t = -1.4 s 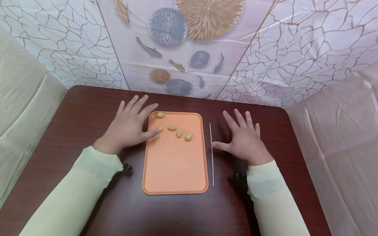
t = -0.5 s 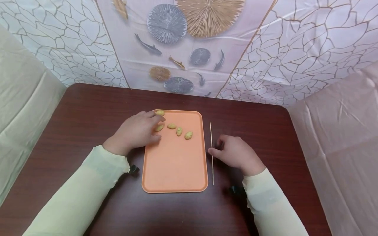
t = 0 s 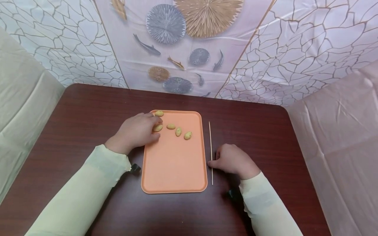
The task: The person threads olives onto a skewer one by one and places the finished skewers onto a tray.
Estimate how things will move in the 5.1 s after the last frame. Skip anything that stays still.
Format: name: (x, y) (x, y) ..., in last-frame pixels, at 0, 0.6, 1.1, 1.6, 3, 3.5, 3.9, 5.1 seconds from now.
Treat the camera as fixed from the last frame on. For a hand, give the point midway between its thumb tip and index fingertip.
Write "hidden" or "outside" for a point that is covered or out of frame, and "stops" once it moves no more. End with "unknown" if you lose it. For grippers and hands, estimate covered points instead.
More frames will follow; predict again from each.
thin wooden skewer: (211, 153) (212, 152) (211, 156) (216, 141) (188, 133) stops
green olive: (158, 128) (157, 129) (158, 129) (161, 120) (159, 113) (159, 114) (160, 114) (175, 123)
left hand: (164, 129) (164, 130) (165, 129) (168, 120) (164, 113) (165, 113) (165, 114) (180, 123)
right hand: (218, 164) (218, 163) (219, 163) (223, 153) (209, 145) (207, 145) (205, 145) (202, 142)

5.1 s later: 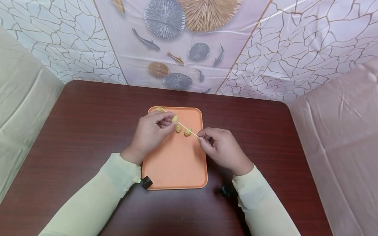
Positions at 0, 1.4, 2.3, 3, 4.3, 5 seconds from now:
thin wooden skewer: (188, 130) (189, 129) (194, 121) (201, 123) (196, 125) (193, 127)
green olive: (175, 119) (193, 132) (201, 127) (208, 129) (205, 132) (203, 134)
green olive: (187, 132) (187, 132) (187, 132) (189, 132) (167, 108) (165, 106)
left hand: (180, 120) (198, 132) (199, 130) (193, 132) (174, 109) (170, 106)
right hand: (202, 138) (202, 137) (209, 132) (216, 133) (214, 136) (213, 138)

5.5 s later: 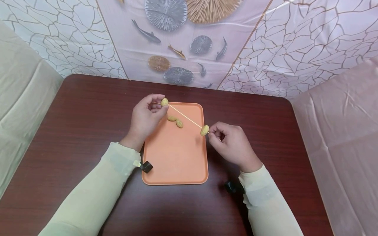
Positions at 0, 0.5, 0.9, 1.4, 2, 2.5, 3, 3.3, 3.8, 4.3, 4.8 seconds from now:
green olive: (165, 102) (166, 104) (167, 106) (170, 109) (177, 115) (184, 119) (190, 122) (193, 124) (194, 125) (199, 123) (200, 123)
left hand: (170, 102) (172, 104) (174, 106) (177, 109) (183, 115) (190, 120) (195, 123) (198, 125) (200, 126) (190, 123) (183, 124)

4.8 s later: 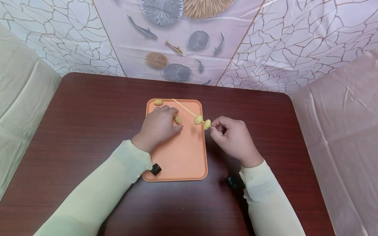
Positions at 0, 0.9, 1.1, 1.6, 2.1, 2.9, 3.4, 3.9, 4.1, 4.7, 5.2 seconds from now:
thin wooden skewer: (198, 118) (199, 118) (199, 119) (197, 120) (194, 121) stops
green olive: (207, 125) (208, 126) (208, 126) (206, 128) (205, 129) (204, 130) stops
green olive: (198, 120) (199, 120) (199, 121) (197, 123) (196, 124) stops
green olive: (178, 119) (179, 116) (176, 114) (168, 104) (165, 101) (166, 103) (168, 106) (170, 108) (172, 109) (179, 113) (183, 116)
left hand: (182, 121) (185, 116) (182, 114) (174, 103) (171, 100) (172, 102) (174, 106) (176, 108) (178, 110) (185, 114) (189, 117)
right hand: (216, 129) (217, 130) (217, 130) (215, 131) (214, 133) (213, 133) stops

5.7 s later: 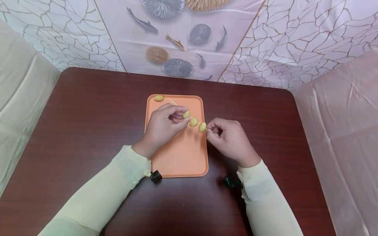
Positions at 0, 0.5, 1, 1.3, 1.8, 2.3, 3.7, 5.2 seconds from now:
thin wooden skewer: (192, 119) (193, 118) (196, 114) (197, 114) (198, 114) (197, 115) (193, 118) (192, 119)
green olive: (172, 112) (172, 112) (172, 112) (172, 112) (172, 111) (171, 108) (165, 99) (171, 105)
left hand: (192, 116) (193, 115) (192, 113) (183, 114) (176, 114) (177, 108) (171, 100) (177, 107)
right hand: (211, 132) (212, 130) (215, 126) (215, 125) (215, 125) (215, 126) (213, 130) (213, 131)

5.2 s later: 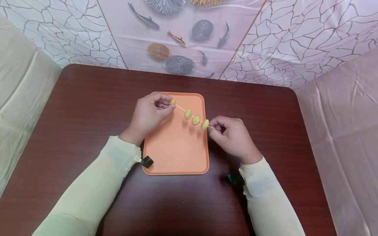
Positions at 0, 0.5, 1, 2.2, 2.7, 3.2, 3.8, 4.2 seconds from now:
green olive: (172, 102) (176, 106) (179, 108) (183, 106) stops
left hand: (178, 104) (181, 108) (184, 110) (179, 104) (166, 96) (165, 99) (166, 97) (168, 94)

